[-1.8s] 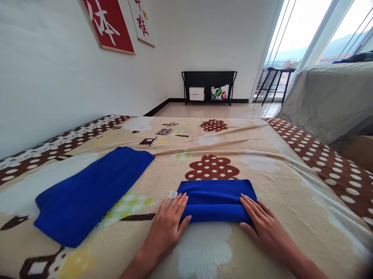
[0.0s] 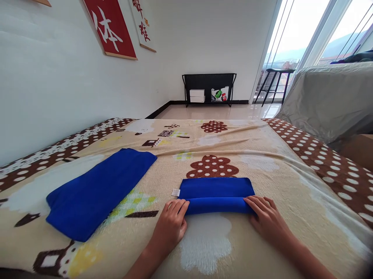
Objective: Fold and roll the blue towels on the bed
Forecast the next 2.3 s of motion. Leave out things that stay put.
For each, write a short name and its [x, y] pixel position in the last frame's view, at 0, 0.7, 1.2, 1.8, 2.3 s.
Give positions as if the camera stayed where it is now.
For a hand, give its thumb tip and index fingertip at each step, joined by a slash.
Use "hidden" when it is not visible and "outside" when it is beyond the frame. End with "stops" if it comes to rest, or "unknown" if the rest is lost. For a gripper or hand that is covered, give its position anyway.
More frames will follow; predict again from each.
left hand: [180, 216]/[191, 202] [214, 206]/[214, 189] [187, 209]/[196, 194] [203, 206]/[202, 186] [190, 205]/[194, 189]
right hand: [255, 212]/[244, 200] [224, 206]/[221, 189] [252, 207]/[241, 193] [233, 202]/[228, 182] [242, 198]/[238, 182]

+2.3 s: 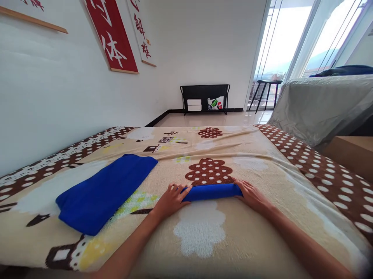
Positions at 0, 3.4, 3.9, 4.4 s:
blue towel: [211, 191] [275, 153] stops
blue towel: [107, 191] [112, 184] [213, 208] [212, 209]
left hand: [190, 201]/[193, 187] [111, 181]/[109, 184] [236, 222]/[234, 219] [227, 216]/[211, 216]

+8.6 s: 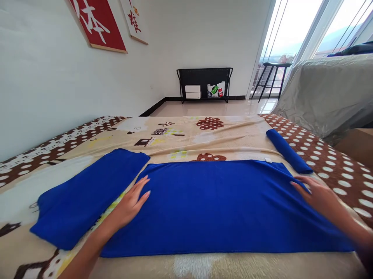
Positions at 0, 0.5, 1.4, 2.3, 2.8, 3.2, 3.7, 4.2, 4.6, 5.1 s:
blue towel: [217, 207] [210, 206] stops
left hand: [148, 194]/[149, 180] [153, 169]/[155, 162] [157, 177]/[157, 167] [155, 173]/[154, 163] [155, 223]/[157, 202] unknown
right hand: [294, 185]/[293, 179] [266, 170]/[265, 161] [270, 169]/[270, 160] [267, 169]/[265, 160] [281, 222]/[276, 200] unknown

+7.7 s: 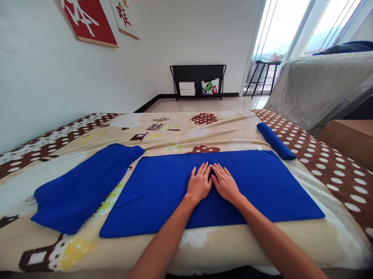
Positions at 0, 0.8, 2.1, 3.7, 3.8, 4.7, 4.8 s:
blue towel: [209, 191] [210, 189] [210, 187] [231, 180] [240, 144] [201, 100] [203, 129]
left hand: [212, 175]/[212, 164] [194, 163]/[193, 155] [133, 214]/[135, 192] [182, 101]/[180, 102] [156, 80]/[153, 81] [129, 74]/[128, 74] [143, 133]/[141, 129]
right hand: [214, 173]/[212, 164] [220, 164]/[218, 156] unknown

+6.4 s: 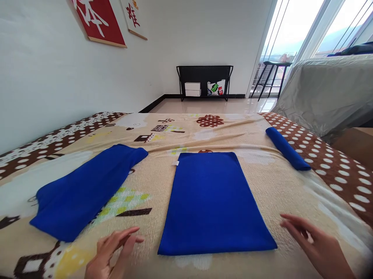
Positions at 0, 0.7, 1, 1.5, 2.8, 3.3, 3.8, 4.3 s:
left hand: [144, 233]/[148, 223] [186, 158]/[185, 153] [183, 154]/[181, 152] [188, 154]/[190, 149] [184, 188]/[193, 175] [184, 234]/[192, 211] [205, 226]/[212, 202] [168, 245]/[179, 225]
right hand: [280, 226]/[277, 216] [230, 158]/[229, 153] [231, 153]/[232, 151] [228, 151]/[228, 148] [235, 187]/[231, 171] [247, 237]/[242, 212] [222, 227]/[215, 203] [263, 248]/[252, 225]

